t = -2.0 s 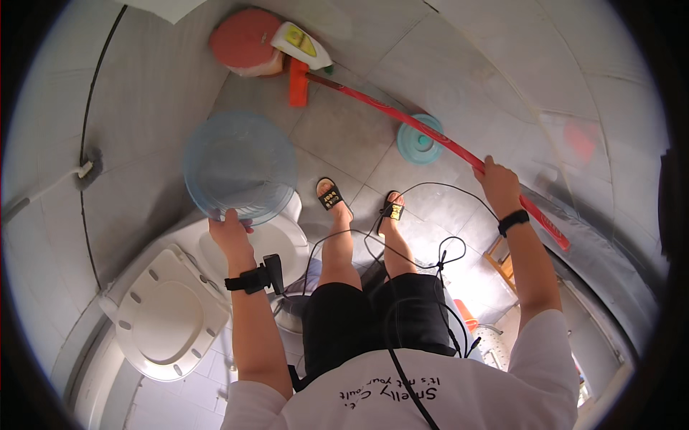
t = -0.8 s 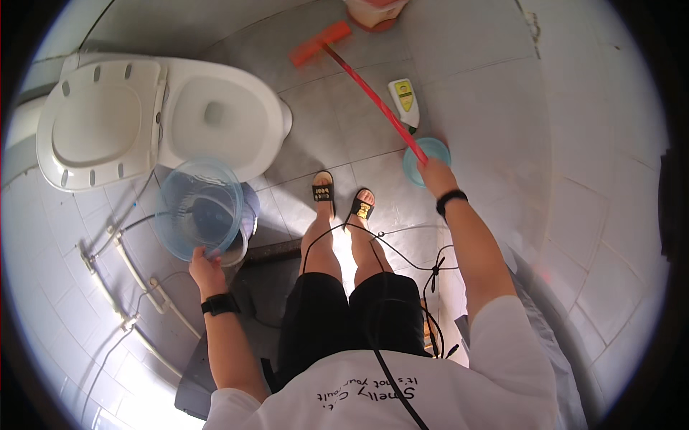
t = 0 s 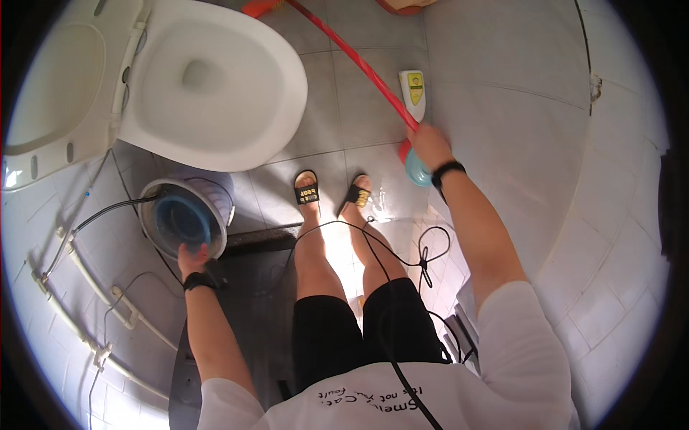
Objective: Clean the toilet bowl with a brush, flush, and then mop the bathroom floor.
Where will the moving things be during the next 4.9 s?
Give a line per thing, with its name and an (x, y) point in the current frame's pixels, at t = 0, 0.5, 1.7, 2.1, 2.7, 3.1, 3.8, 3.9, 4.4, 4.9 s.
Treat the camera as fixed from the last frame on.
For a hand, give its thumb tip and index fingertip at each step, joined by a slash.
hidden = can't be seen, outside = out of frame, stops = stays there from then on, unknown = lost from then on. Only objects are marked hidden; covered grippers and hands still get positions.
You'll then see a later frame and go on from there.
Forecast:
red long-handled floor brush: (350, 54) (401, 159) (356, 169) (389, 88) (399, 162) (404, 119) (423, 153) (425, 144) (427, 33) (417, 176)
translucent blue basin: (181, 220) (176, 238) stops
white cleaner bottle with green cap: (412, 94) (412, 94) (377, 74) outside outside outside outside stops
pink lidded trash bin: (407, 4) (407, 4) (407, 4) (407, 4) (407, 4) (407, 4) outside outside outside outside
left hand: (181, 238)/(186, 236) (353, 115)/(345, 105) (396, 88)/(397, 81) outside outside outside outside outside outside outside
right hand: (407, 123)/(416, 132) (456, 249)/(464, 252) (414, 238)/(424, 240) (441, 175)/(448, 183) (472, 287)/(480, 292) (464, 239)/(471, 246) (483, 265)/(492, 271) (485, 254)/(493, 260) (472, 122)/(478, 135) (475, 293)/(482, 301)

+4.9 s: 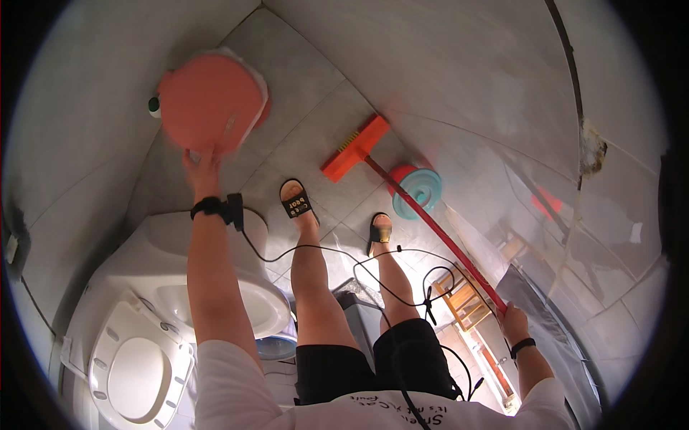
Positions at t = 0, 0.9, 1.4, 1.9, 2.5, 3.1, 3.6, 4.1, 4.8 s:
red long-handled floor brush: (420, 213) (375, 198) (394, 217) (395, 207) (412, 213) (428, 218) (424, 223) (412, 208) (410, 231)
translucent blue basin: (274, 346) (274, 346) (274, 346) (274, 346) (265, 325) (260, 306) (263, 316) (262, 329) (297, 343)
pink lidded trash bin: (213, 103) (257, 58) stops
left hand: (210, 140)/(190, 141) (245, 363)/(226, 352) (301, 349)/(300, 344) (218, 378)/(223, 371) (274, 325)/(276, 326) (277, 307)/(281, 305) (274, 321)/(279, 319) (271, 333)/(262, 329) (297, 345)/(282, 335)
right hand: (497, 308)/(507, 310) (455, 245)/(463, 242) (494, 257)/(504, 252) (484, 259)/(497, 254) (485, 275)/(496, 276) (492, 286)/(501, 289) (488, 289)/(498, 291) (488, 270)/(497, 265) (494, 236)/(492, 226)

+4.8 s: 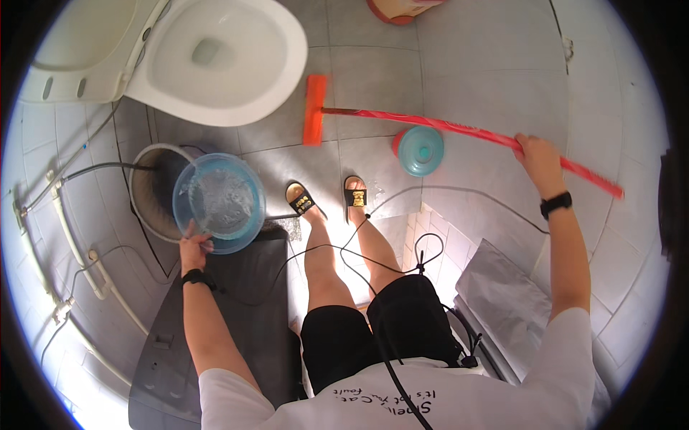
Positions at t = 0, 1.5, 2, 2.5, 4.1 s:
red long-handled floor brush: (441, 126) (472, 130) (424, 162) (418, 154) (256, 133)
translucent blue basin: (220, 203) (307, 161) (259, 178) (207, 201) (173, 213)
large pale striped bucket: (167, 191) (167, 191) (167, 191) (167, 191) (174, 208)
left hand: (202, 235)/(192, 218) (280, 196)/(261, 184) (242, 196)/(217, 187) (197, 234)/(186, 227) (195, 250)/(200, 245)
right hand: (518, 152)/(518, 141) (428, 122)/(427, 110) (483, 196)/(483, 183) (486, 169)/(481, 150) (323, 153)/(313, 135)

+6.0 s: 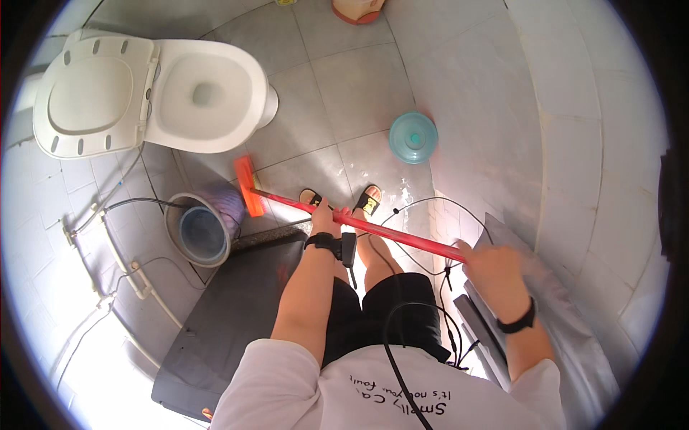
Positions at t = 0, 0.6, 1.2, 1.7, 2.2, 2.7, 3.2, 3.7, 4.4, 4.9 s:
red long-handled floor brush: (355, 223) (456, 168) (291, 44) (353, 72) (377, 149) (353, 206) (343, 244) (409, 313) (416, 274) (399, 292)
small red bucket with teal lid: (413, 138) (413, 138) (413, 138) (413, 138) (413, 138) (413, 138) (413, 138) (413, 138) (405, 79) (396, 69)
left hand: (325, 195)/(329, 201) (438, 148)/(436, 148) (299, 48)/(297, 50) (391, 122)/(388, 125) (366, 152)/(356, 143) (343, 200)/(341, 190) (338, 205)/(336, 208) (404, 278)/(404, 274) (398, 249)/(394, 243) (388, 253)/(385, 254)
right hand: (476, 264)/(468, 243) (569, 292)/(581, 276) (372, 59)/(380, 57) (535, 248)/(535, 242) (431, 313)/(437, 305) (322, 357)/(333, 355) (340, 369)/(345, 370) (382, 424)/(391, 424) (420, 376)/(422, 376) (391, 409)/(393, 408)

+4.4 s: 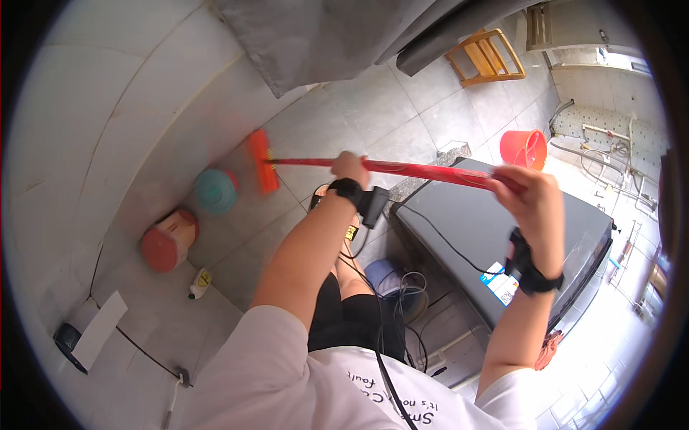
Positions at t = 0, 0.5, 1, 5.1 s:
red long-handled floor brush: (371, 166) (383, 205) (426, 226) (422, 185)
left hand: (365, 155)/(360, 162) (365, 180)/(368, 180) (414, 181)/(413, 184) (415, 163)/(416, 164)
right hand: (497, 181)/(501, 170) (525, 249)/(527, 241) (535, 315)/(541, 309) (542, 236)/(542, 231)

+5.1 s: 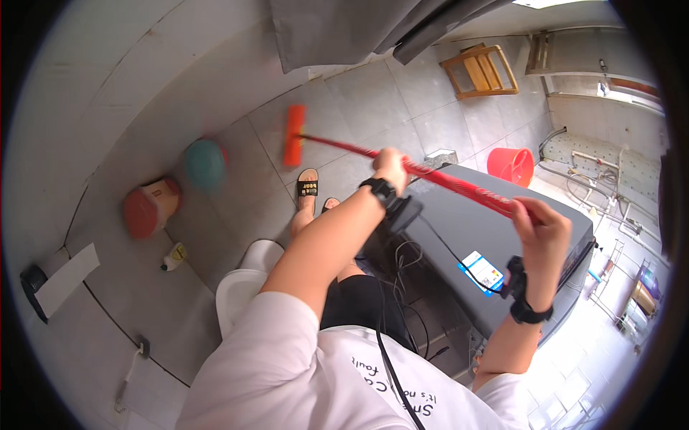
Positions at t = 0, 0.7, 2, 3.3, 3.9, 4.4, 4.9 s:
red long-handled floor brush: (398, 162) (264, 214) (206, 173) (186, 271) (182, 262) (146, 237) (143, 240)
left hand: (394, 150)/(395, 151) (284, 181)/(286, 181) (205, 165)/(223, 151) (348, 379)/(343, 376) (347, 380)/(346, 377) (372, 290)/(373, 285) (392, 279)/(393, 272)
right hand: (516, 205)/(517, 201) (367, 163)/(374, 156) (201, 37)/(212, 26) (128, 300)/(119, 289) (131, 289)/(122, 277) (57, 247)/(56, 236) (74, 272)/(68, 251)

